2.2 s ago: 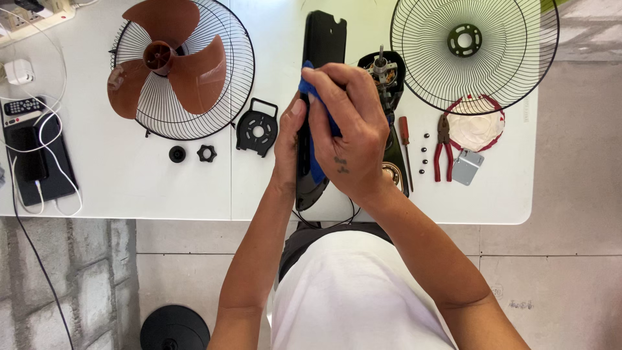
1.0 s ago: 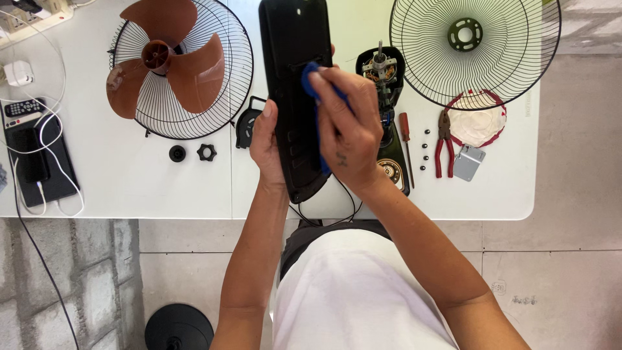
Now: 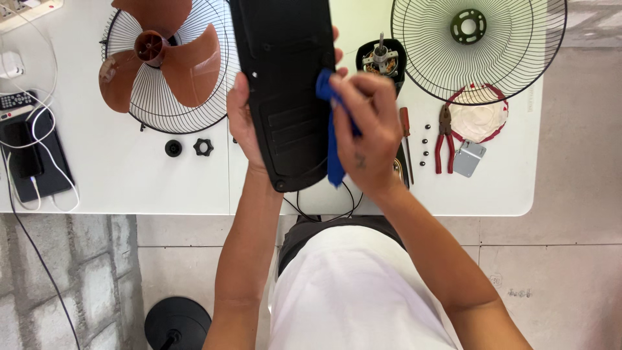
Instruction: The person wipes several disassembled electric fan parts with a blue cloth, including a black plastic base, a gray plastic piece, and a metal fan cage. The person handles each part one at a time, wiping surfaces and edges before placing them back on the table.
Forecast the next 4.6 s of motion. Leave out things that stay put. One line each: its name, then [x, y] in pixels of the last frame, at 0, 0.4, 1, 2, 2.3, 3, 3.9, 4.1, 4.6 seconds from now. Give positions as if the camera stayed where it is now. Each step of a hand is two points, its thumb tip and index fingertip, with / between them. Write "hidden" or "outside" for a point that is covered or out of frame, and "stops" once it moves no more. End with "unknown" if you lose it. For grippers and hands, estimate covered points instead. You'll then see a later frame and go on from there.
black plastic base cover: [289, 86] [270, 78] [293, 83] [295, 75] [302, 79] [278, 79] [276, 70] [270, 73] [263, 72]
blue cloth: [332, 112] [310, 138] [276, 116] [278, 103] [310, 89] [315, 107] [274, 133] [321, 127] [306, 146]
left hand: [231, 75]/[296, 38] [208, 62]/[274, 19] [246, 76]/[304, 37] [249, 78]/[307, 45] [262, 83]/[298, 76] [235, 72]/[282, 32] [230, 68]/[282, 21] [222, 70]/[272, 21] [219, 75]/[264, 26]
right hand: [339, 101]/[336, 81] [316, 142]/[311, 122] [285, 125]/[278, 109] [278, 109]/[278, 91] [301, 68]/[304, 51] [319, 106]/[313, 94] [286, 150]/[275, 139] [322, 112]/[314, 100] [315, 130]/[303, 119]

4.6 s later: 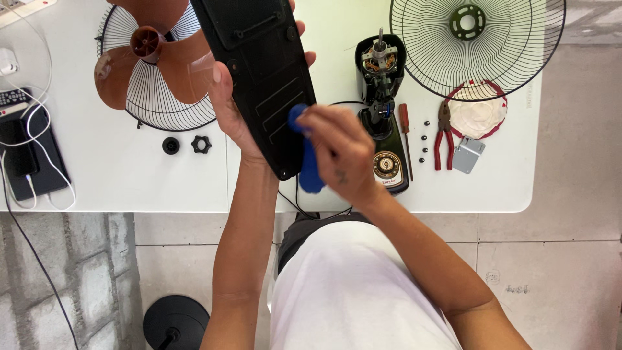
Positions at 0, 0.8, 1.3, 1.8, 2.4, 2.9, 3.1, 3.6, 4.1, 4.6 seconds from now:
black plastic base cover: [262, 68] [254, 66] [244, 60] [241, 63] [249, 68] [265, 74] [276, 80] [243, 64] [245, 64] [269, 69]
blue cloth: [306, 144] [311, 130] [275, 168] [294, 174] [323, 129] [332, 105] [331, 89] [323, 154] [309, 136] [282, 164]
left hand: [217, 71]/[263, 21] [197, 65]/[251, 19] [186, 64]/[247, 18] [170, 60]/[230, 8] [183, 66]/[245, 22] [207, 67]/[273, 27] [227, 69]/[287, 31] [168, 48]/[231, 30] [170, 47]/[230, 38] [210, 58]/[270, 25]
right hand: [314, 128]/[303, 117] [318, 129]/[311, 118] [288, 175]/[277, 165] [301, 167]/[292, 157] [323, 110]/[324, 96] [322, 81]/[329, 72] [323, 64]/[327, 54] [312, 140]/[316, 129] [313, 141]/[310, 133] [279, 160]/[278, 149]

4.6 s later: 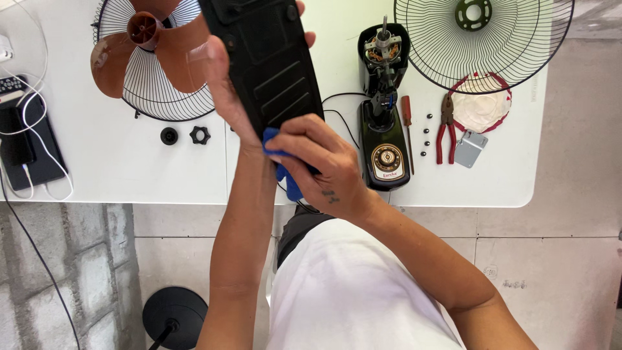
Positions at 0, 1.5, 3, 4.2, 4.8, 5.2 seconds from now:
black plastic base cover: [267, 60] [286, 74] [269, 124] [259, 150] [263, 131] [261, 123]
blue cloth: [281, 160] [287, 136] [344, 152] [305, 147] [316, 124] [330, 110]
black round motor cover with handle: hidden [240, 113] [240, 113] [268, 88] [287, 76] [284, 73]
left hand: [205, 48]/[269, 13] [246, 73]/[300, 32] [255, 142]/[252, 131] [249, 156]/[247, 150] [251, 141]/[249, 135] [285, 151]/[245, 134]
right hand: [278, 156]/[277, 144] [288, 112]/[287, 99] [345, 118]/[344, 126] [285, 123]/[286, 104] [305, 103]/[302, 96] [303, 96]/[302, 97]

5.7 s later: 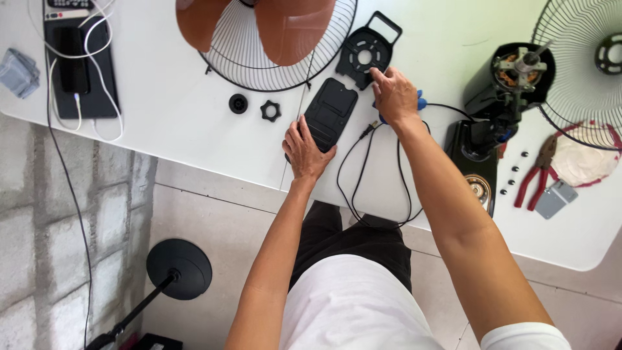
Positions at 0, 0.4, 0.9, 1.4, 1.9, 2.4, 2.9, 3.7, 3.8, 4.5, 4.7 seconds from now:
black plastic base cover: [328, 117] [338, 133] stops
blue cloth: [406, 105] [365, 125] [380, 130] [534, 147] [543, 183] [531, 172] [554, 179] [609, 163] outside [571, 162] [588, 152]
gray mounting plate: [555, 199] [555, 199] [555, 199] [555, 199] [515, 178] [507, 177] [526, 185] [565, 176] [563, 166] [539, 172] [542, 171]
black round motor cover with handle: [365, 56] [396, 64] stops
left hand: [336, 148]/[301, 116] [353, 125]/[351, 110] [382, 120]/[375, 108] [483, 184]/[515, 163] [493, 187]/[512, 173] [481, 194]/[498, 182] [483, 197]/[497, 188] [548, 148]/[572, 132] [530, 138]/[565, 123] [514, 144]/[552, 123] [519, 137]/[545, 139]
right hand: [376, 84]/[372, 71] [370, 96]/[367, 92] [402, 121]/[409, 90] [544, 135]/[540, 126] [527, 177]/[537, 184] [509, 170]/[535, 177] [539, 180]/[548, 182] [593, 161]/[608, 141] outside [562, 167]/[598, 152] [573, 154]/[617, 136]

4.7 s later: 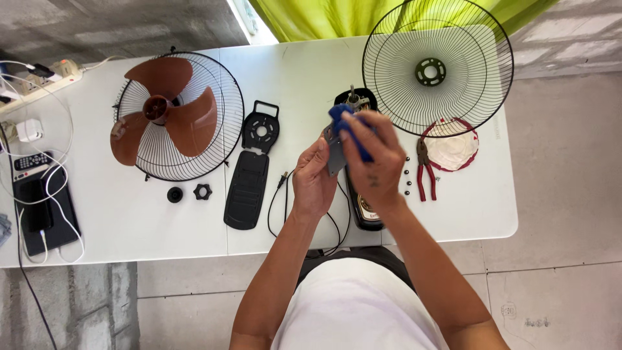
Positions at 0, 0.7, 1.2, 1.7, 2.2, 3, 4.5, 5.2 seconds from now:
blue cloth: [346, 126] [333, 143] [331, 147] [329, 127] [324, 124] [344, 129] [332, 158] [341, 132]
gray mounting plate: [333, 148] [316, 127] [312, 127] [315, 127] [318, 130] [322, 132] [317, 142] [326, 156]
left hand: [320, 134]/[342, 131] [284, 121]/[317, 93] [282, 120]/[309, 91] [290, 121]/[316, 91] [293, 118]/[320, 93] [291, 122]/[319, 96] [310, 136]/[319, 113] [300, 131]/[339, 139]
right hand: [344, 131]/[347, 112] [334, 152]/[333, 135] [331, 155]/[331, 138] [330, 136]/[330, 120] [320, 135]/[321, 118] [343, 130]/[345, 115] [324, 156]/[325, 141] [337, 127]/[340, 113]

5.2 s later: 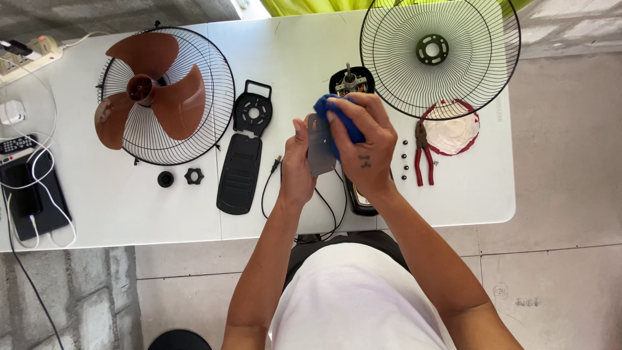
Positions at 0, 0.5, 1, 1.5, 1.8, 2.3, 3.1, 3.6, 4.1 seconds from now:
blue cloth: [335, 119] [339, 121] [339, 125] [338, 125] [310, 140] [311, 140] [303, 129] [305, 123] [306, 133]
gray mounting plate: [320, 144] [315, 143] [318, 143] [311, 140] [312, 133] [310, 135] [307, 134] [304, 138] [292, 122]
left hand: [293, 118]/[334, 126] [279, 127]/[331, 142] [298, 134]/[312, 89] [283, 112]/[312, 138] [276, 116]/[320, 117] [258, 122]/[324, 123] [256, 115]/[317, 105] [262, 115]/[312, 101] [254, 107]/[289, 91]
right hand: [331, 113]/[334, 98] [328, 119]/[329, 103] [331, 119]/[328, 106] [332, 128]/[336, 108] [305, 149]/[306, 132] [309, 150]/[307, 134] [305, 143]/[303, 127] [307, 135]/[305, 120] [307, 143]/[306, 127]

